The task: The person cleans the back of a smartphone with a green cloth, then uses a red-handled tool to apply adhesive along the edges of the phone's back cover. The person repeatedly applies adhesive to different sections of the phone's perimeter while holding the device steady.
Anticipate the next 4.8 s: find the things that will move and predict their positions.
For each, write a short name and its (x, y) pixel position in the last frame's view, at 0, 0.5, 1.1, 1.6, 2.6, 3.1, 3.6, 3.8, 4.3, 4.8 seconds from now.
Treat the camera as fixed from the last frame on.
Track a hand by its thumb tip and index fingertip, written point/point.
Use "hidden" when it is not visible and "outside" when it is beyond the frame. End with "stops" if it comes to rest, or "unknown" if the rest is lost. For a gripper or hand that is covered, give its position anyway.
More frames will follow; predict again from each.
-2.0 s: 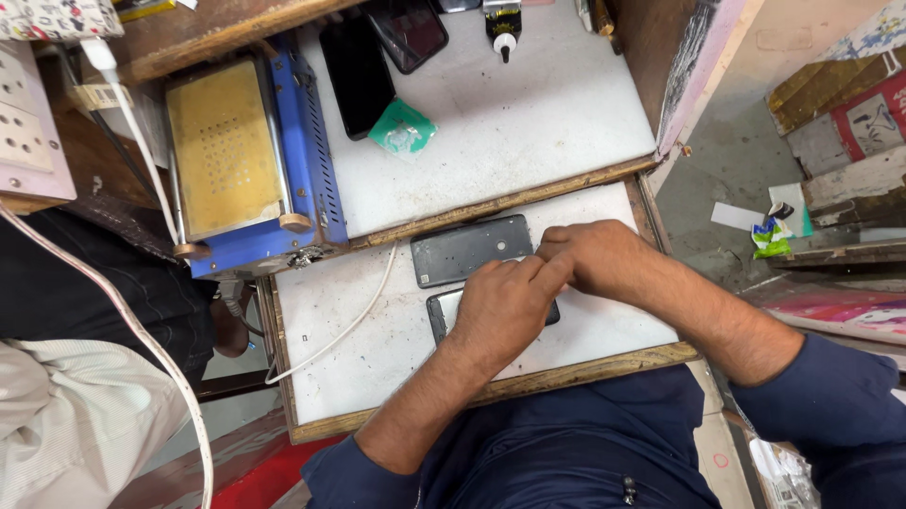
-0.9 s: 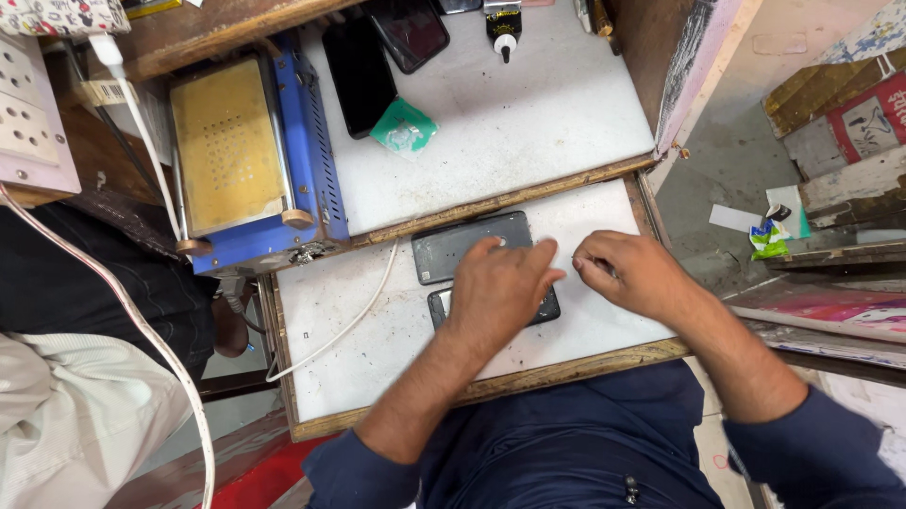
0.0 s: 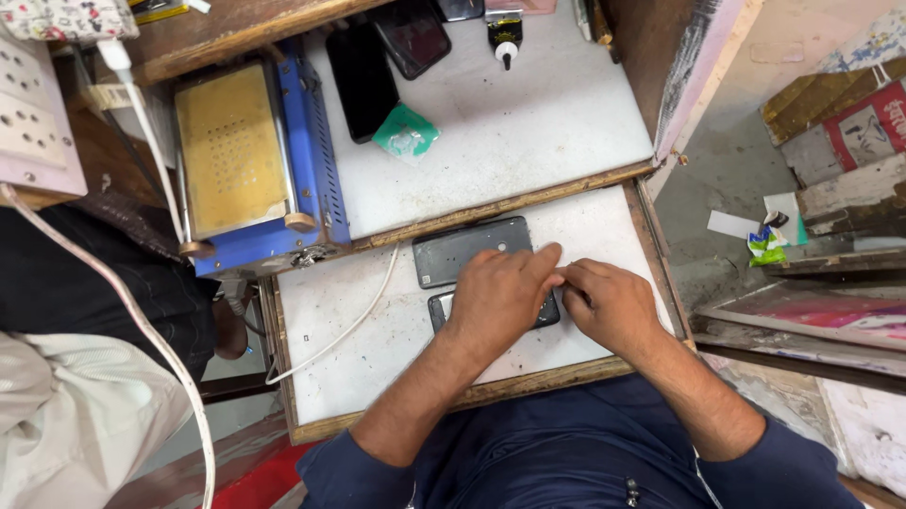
left hand: (553, 285)/(558, 264) (550, 277)/(546, 258) (548, 263)/(531, 245) (552, 287)/(559, 259) (554, 282)/(555, 248) (556, 289)/(549, 247) (547, 283)/(533, 247) (546, 281)/(534, 246) (546, 289)/(567, 256) (549, 288)/(567, 262)

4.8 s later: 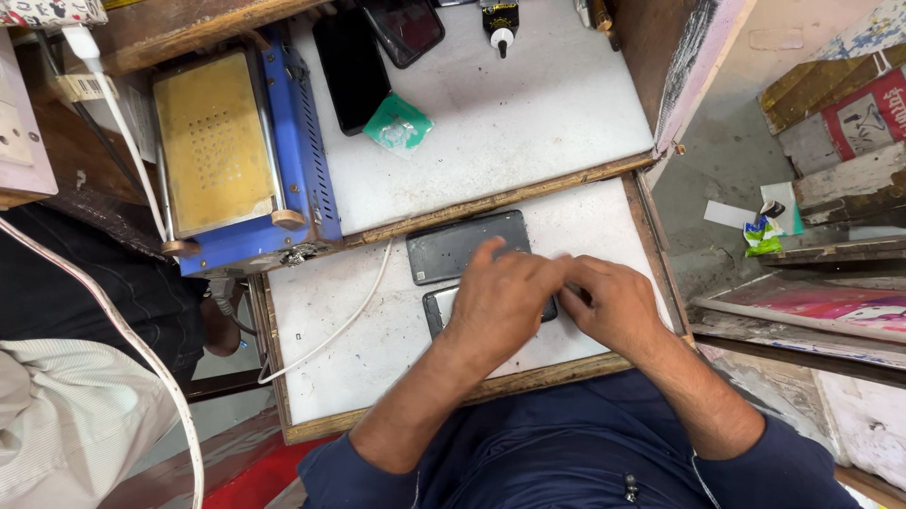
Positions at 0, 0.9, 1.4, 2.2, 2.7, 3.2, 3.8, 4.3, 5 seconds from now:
red-handled screwdriver: hidden (504, 267) (446, 293) (520, 278) hidden hidden (518, 284) hidden hidden
left hand: (548, 284)/(565, 258) (512, 261)/(494, 239) (453, 286)/(426, 269) (530, 281)/(514, 247) (540, 286)/(541, 254) (561, 271)/(552, 251) (541, 288)/(521, 259) (552, 302)/(570, 280) (540, 300)/(572, 271)

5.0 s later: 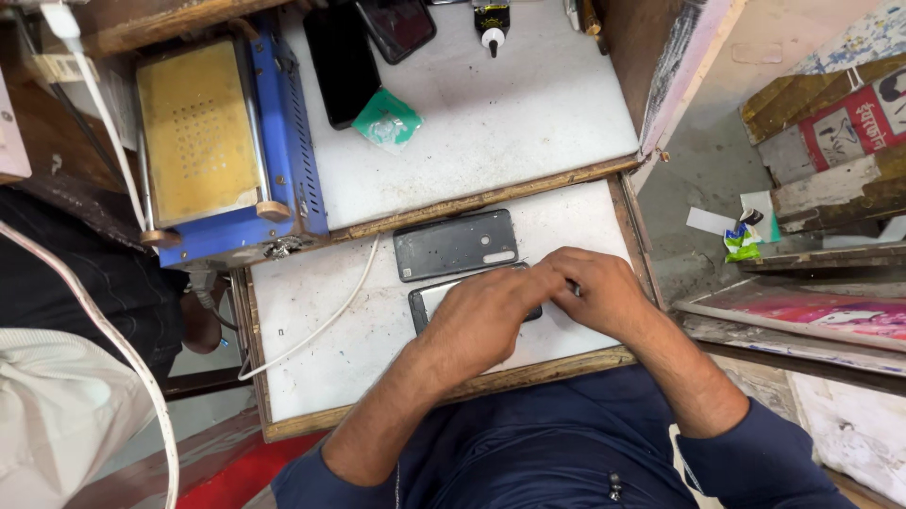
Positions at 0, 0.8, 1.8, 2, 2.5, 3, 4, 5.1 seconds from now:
opened black smartphone: (474, 303) (473, 303) (474, 301) (477, 300) (471, 301) (471, 301) (448, 275) (501, 277)
red-handled screwdriver: hidden hidden (496, 281) (482, 273) (336, 320) (325, 309) stops
left hand: (525, 296)/(557, 268) (534, 302)/(551, 273) (530, 288)/(511, 260) (510, 280)/(487, 254) (361, 311)/(349, 274) (404, 333)/(376, 292) (419, 300)/(417, 296) (523, 351)/(504, 304)
right hand: (547, 287)/(539, 270) (546, 309)/(545, 289) (545, 304)/(538, 275) (544, 305)/(537, 276) (536, 332)/(515, 269) (545, 325)/(523, 265) (511, 267)/(508, 218) (514, 225)/(478, 201)

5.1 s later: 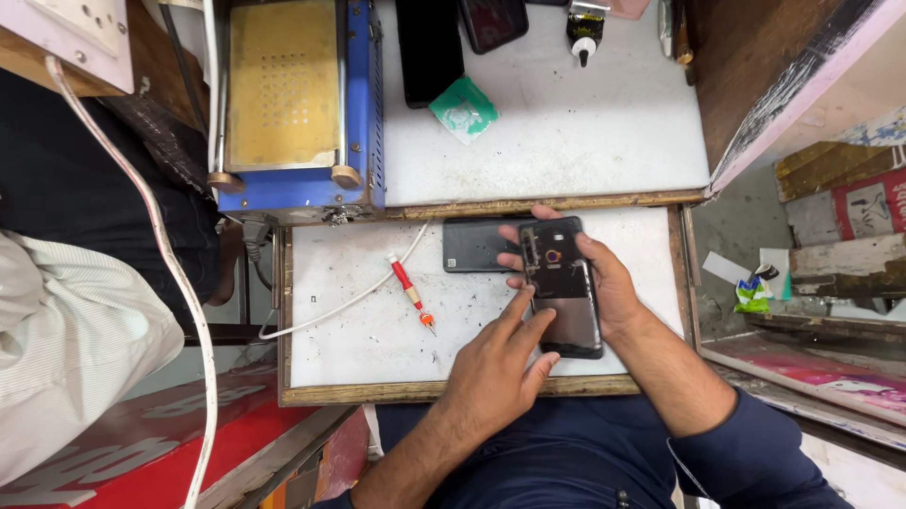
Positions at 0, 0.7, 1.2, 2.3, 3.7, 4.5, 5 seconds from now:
red-handled screwdriver: (412, 293) (429, 277) (511, 243) (534, 233) (542, 236) (531, 240) (523, 236)
left hand: (557, 364)/(546, 314) (418, 278)/(384, 230) (490, 248)/(474, 220) (520, 239)/(505, 224) (529, 237)/(522, 208) stops
right hand: (574, 238)/(535, 207) (603, 221)/(538, 215) (595, 218)/(524, 222) stops

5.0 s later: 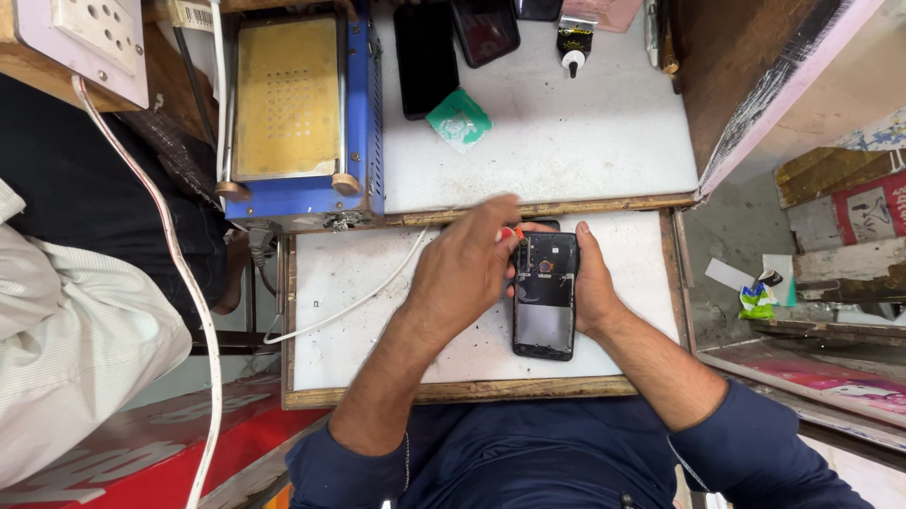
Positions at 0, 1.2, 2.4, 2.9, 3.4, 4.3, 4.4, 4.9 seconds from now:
opened black smartphone: (545, 296) (558, 317) (561, 313) (557, 312) (558, 312) (559, 315) (562, 329) (546, 320)
red-handled screwdriver: (507, 233) (496, 242) (492, 256) (487, 263) (516, 244) (466, 272) (454, 281) (453, 333)
left hand: (519, 241)/(510, 217) (530, 269)/(518, 271) (507, 279)/(522, 262) (502, 286)/(504, 266) (511, 278)/(508, 270) (470, 274)/(451, 235) (462, 281)/(426, 242) (466, 334)/(441, 310)
right hand: (583, 221)/(521, 228) (563, 234)/(507, 246) (576, 225)/(515, 223) (572, 235)/(517, 228) (568, 240)/(518, 227) (550, 242)/(513, 272) (517, 266)/(503, 291) (506, 329)/(499, 305)

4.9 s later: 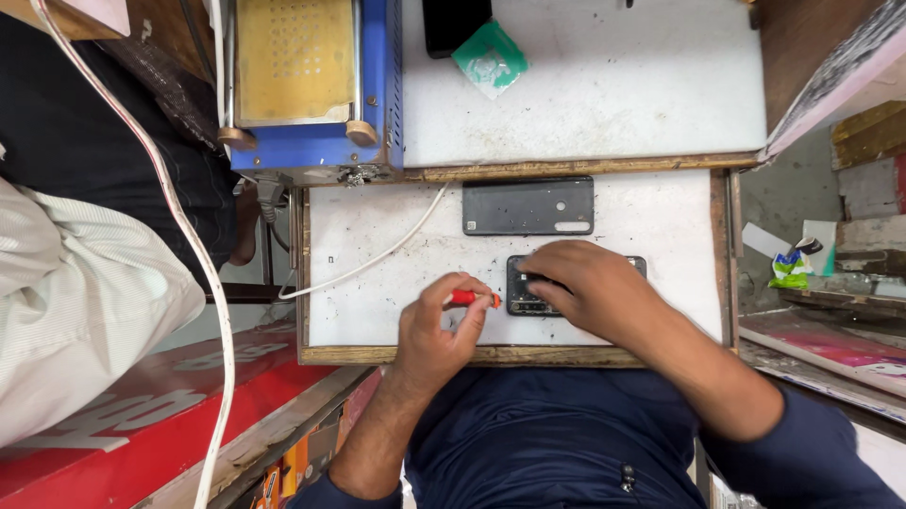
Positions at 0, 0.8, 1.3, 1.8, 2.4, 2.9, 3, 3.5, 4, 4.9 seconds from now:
opened black smartphone: (573, 287) (564, 275) (565, 275) (565, 275) (556, 277) stops
red-handled screwdriver: (474, 298) (497, 292) (415, 269) (400, 259) (400, 259) (428, 255) (454, 249) (470, 241) (488, 231) (485, 243)
left hand: (487, 300)/(463, 275) (506, 302)/(499, 270) (427, 258)/(386, 214) (473, 275)/(456, 237) (488, 276)/(480, 241) (436, 255)/(407, 204) (459, 251)/(432, 207) (479, 241)/(459, 213) (500, 238)/(482, 213) (491, 240)/(492, 213)
right hand: (530, 295)/(523, 269) (557, 311)/(562, 273) (612, 317)/(616, 252) (621, 316)/(633, 274) (623, 289)/(632, 256) (613, 288)/(611, 251) (602, 301)/(605, 261) (596, 320)/(599, 270) (595, 320)/(602, 268) (603, 320)/(621, 247)

